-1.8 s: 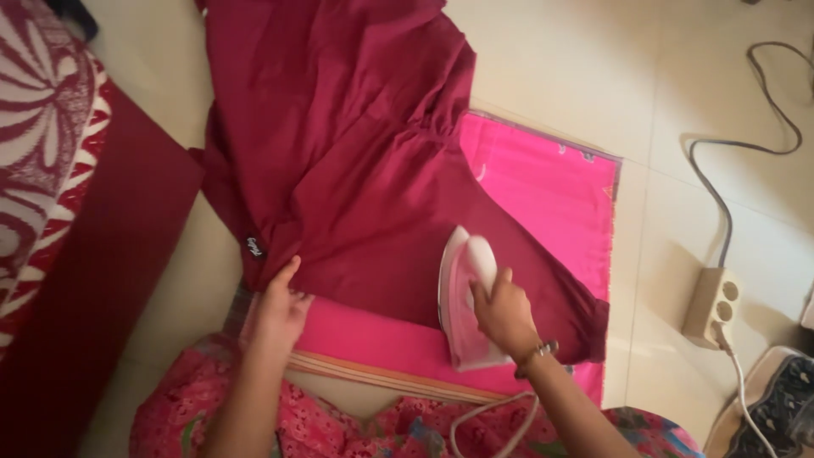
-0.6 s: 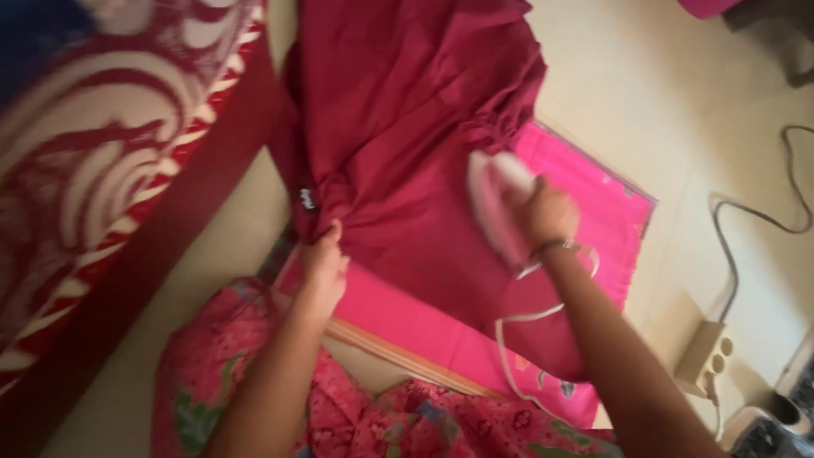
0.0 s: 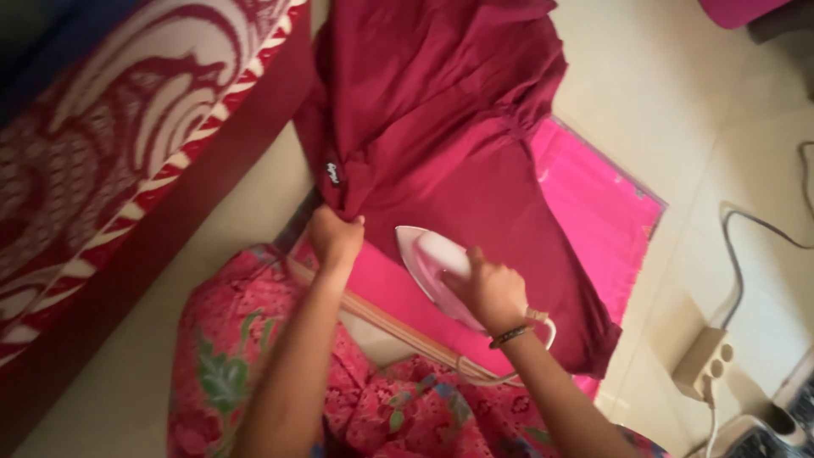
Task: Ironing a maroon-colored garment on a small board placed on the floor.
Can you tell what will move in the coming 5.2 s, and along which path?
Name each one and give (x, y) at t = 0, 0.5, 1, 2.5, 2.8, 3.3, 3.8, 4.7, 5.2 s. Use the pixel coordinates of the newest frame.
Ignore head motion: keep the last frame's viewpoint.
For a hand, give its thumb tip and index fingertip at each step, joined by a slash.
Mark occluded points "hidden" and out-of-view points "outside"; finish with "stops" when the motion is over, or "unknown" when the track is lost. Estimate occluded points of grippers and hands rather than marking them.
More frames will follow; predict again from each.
pink and white iron: (444, 275) (423, 257) (416, 248) (481, 320) (548, 310) (544, 192) (543, 216) (547, 232) (532, 195)
left hand: (360, 215)/(341, 210) (350, 207)/(339, 222) (348, 205)/(337, 216) (345, 209)/(330, 217) (344, 210)/(329, 216) (342, 212)/(329, 219) (341, 211)/(328, 218) (346, 210)/(331, 217) (348, 213)/(333, 219)
right hand: (439, 272)/(468, 254) (425, 257)/(449, 236) (419, 249)/(442, 226) (488, 329)/(504, 302) (551, 316)/(570, 295) (536, 182)/(568, 174) (537, 205)/(571, 198) (540, 223)/(576, 217) (525, 181)/(557, 175)

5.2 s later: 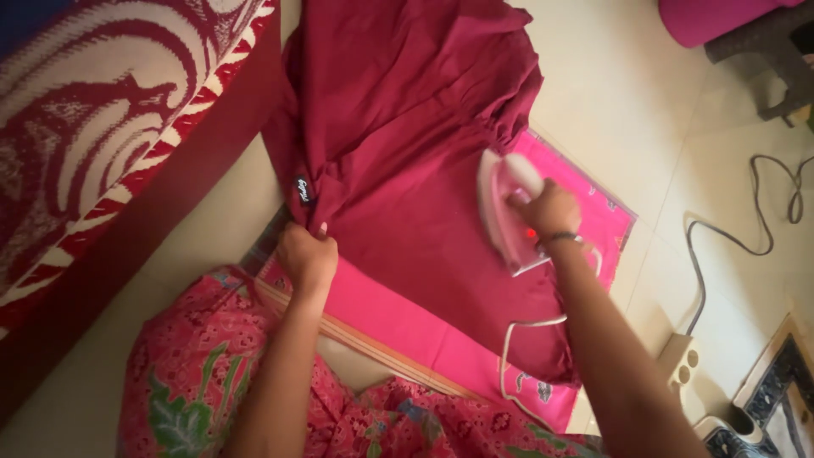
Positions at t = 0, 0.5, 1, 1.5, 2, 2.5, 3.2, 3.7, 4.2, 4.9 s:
pink and white iron: (511, 210) (514, 201) (455, 271) (484, 219) (513, 295) (470, 315) (491, 226) (535, 310) (599, 255) (616, 250)
maroon garment: (413, 146) (413, 142) (413, 147) (409, 148) (405, 147) (401, 158) (401, 143) (412, 147) (418, 153) (421, 150)
left hand: (323, 225)/(307, 232) (327, 226)/(310, 232) (326, 225)/(310, 233) (326, 221)/(311, 228) (318, 215)/(311, 232) (321, 219)/(303, 226) (318, 218)/(300, 224) (318, 213)/(306, 226) (321, 211)/(312, 229) (318, 194)/(292, 199)
right hand: (505, 196)/(536, 191) (504, 188)/(536, 185) (460, 265)/(485, 255) (478, 215)/(509, 207) (512, 291)/(545, 298) (480, 316)/(507, 302) (486, 220)/(514, 214) (539, 306)/(568, 304) (607, 246)/(640, 240) (566, 342)/(584, 343)

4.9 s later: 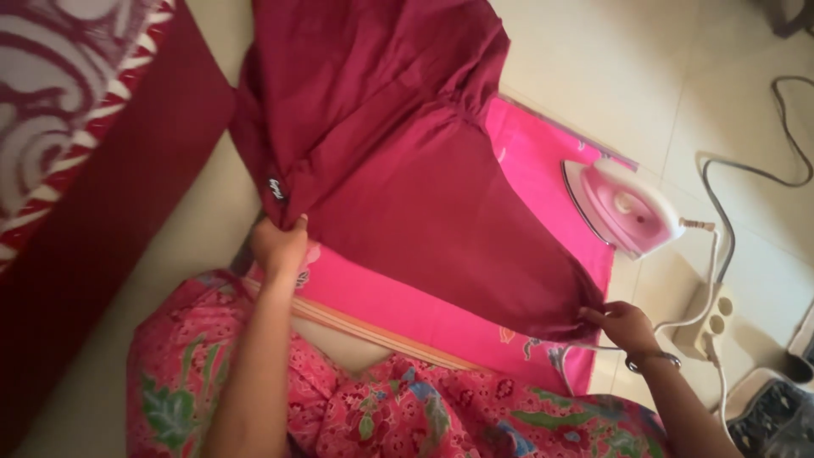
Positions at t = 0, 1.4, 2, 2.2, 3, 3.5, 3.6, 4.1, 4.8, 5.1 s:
pink and white iron: (619, 207) (619, 207) (602, 217) (651, 244) (697, 273) (476, 283) (474, 298) (418, 297) stops
maroon garment: (394, 153) (428, 191) (401, 177) (393, 177) (416, 173) (408, 170) (410, 170) (405, 165) (403, 159) (407, 169)
left hand: (303, 215)/(281, 224) (356, 284)/(342, 277) (294, 240)/(274, 247) (301, 238)/(285, 245) (284, 229)/(274, 222) (358, 277)/(365, 263) (355, 274)/(366, 267) (348, 262)/(350, 243) (356, 184)/(334, 162) (348, 162)/(348, 159)
right hand: (582, 314)/(603, 312) (710, 356)/(715, 370) (623, 216)/(632, 195) (675, 246)/(691, 232) (699, 280)/(709, 256) (485, 285)/(488, 265) (477, 307)/(487, 283) (406, 304)/(436, 286) (411, 298)/(447, 292) (412, 295)/(448, 293)

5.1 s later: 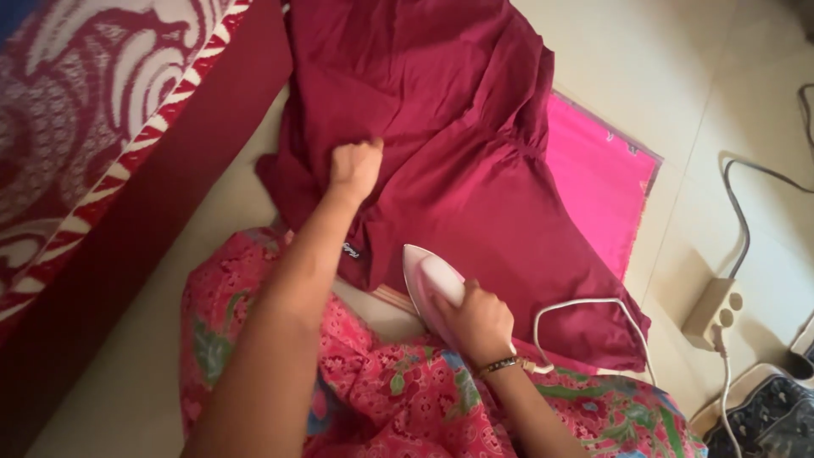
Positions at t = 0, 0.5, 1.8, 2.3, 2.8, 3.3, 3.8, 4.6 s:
pink and white iron: (441, 294) (432, 284) (428, 270) (432, 287) (454, 268) (453, 266) (486, 183) (503, 196)
maroon garment: (432, 159) (436, 152) (447, 163) (439, 138) (426, 135) (425, 137) (429, 143) (430, 145)
left hand: (372, 148)/(373, 145) (382, 237)/(362, 222) (346, 178)/(329, 167) (404, 125)/(381, 80) (394, 77)/(390, 77) (476, 112)/(473, 97) (469, 122)/(464, 112) (431, 144)/(428, 133)
right hand: (432, 293)/(468, 292) (423, 279)/(460, 283) (414, 255)/(450, 268) (430, 283)/(459, 283) (447, 269)/(479, 263) (448, 263)/(480, 254) (475, 166)/(509, 171) (500, 186)/(526, 192)

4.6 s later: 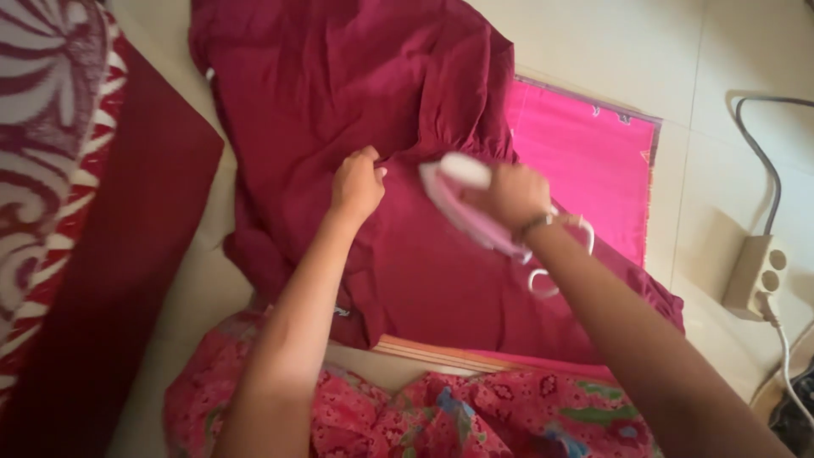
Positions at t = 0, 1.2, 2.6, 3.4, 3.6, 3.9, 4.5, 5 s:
pink and white iron: (473, 201) (455, 258) (465, 253) (463, 239) (454, 210) (447, 255) (458, 228) (453, 234)
maroon garment: (382, 172) (398, 141) (387, 137) (387, 151) (379, 145) (382, 148) stops
left hand: (382, 170)/(376, 161) (479, 132)/(490, 118) (454, 114)/(443, 100) (379, 104)/(374, 98) (421, 110)/(408, 102) (419, 110)/(420, 97) (424, 122)/(414, 99) (413, 108)/(409, 99)
right hand: (461, 197)/(492, 193) (457, 238)/(476, 243) (471, 230)/(492, 235) (468, 210)/(484, 221) (461, 178)/(479, 189) (449, 225)/(468, 230) (464, 192)/(485, 198) (461, 198)/(482, 205)

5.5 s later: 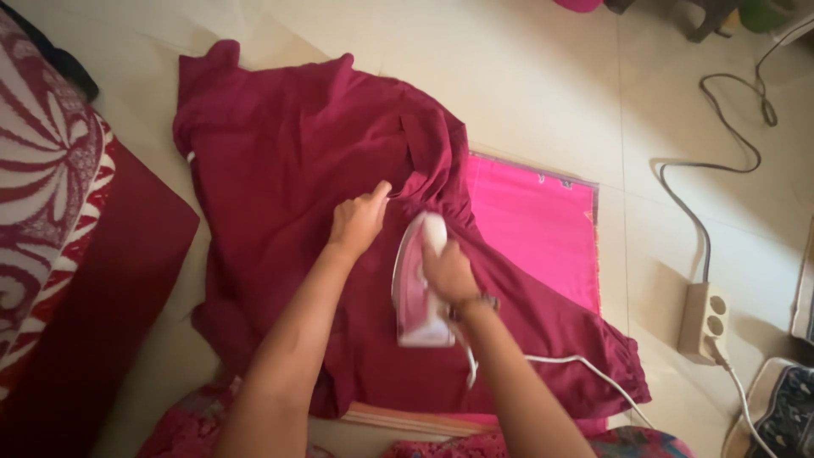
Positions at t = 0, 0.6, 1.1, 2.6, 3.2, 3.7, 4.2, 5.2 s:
pink and white iron: (424, 280) (418, 282) (414, 273) (407, 278) (410, 287) (406, 263) (394, 338) (382, 272)
maroon garment: (359, 229) (361, 225) (359, 227) (367, 225) (363, 227) (364, 233) (368, 244) (360, 233)
left hand: (385, 198)/(384, 188) (385, 201)/(386, 191) (378, 199)/(378, 190) (362, 199)/(357, 198) (372, 314)/(353, 300) (358, 349)/(342, 345) (331, 359)/(331, 349) (328, 339)/(331, 335)
right hand: (425, 246)/(445, 254) (418, 250)/(438, 254) (412, 241)/(434, 245) (396, 246)/(418, 240) (397, 259)/(418, 252) (393, 228)/(412, 228) (384, 311)/(406, 308) (372, 231)/(393, 231)

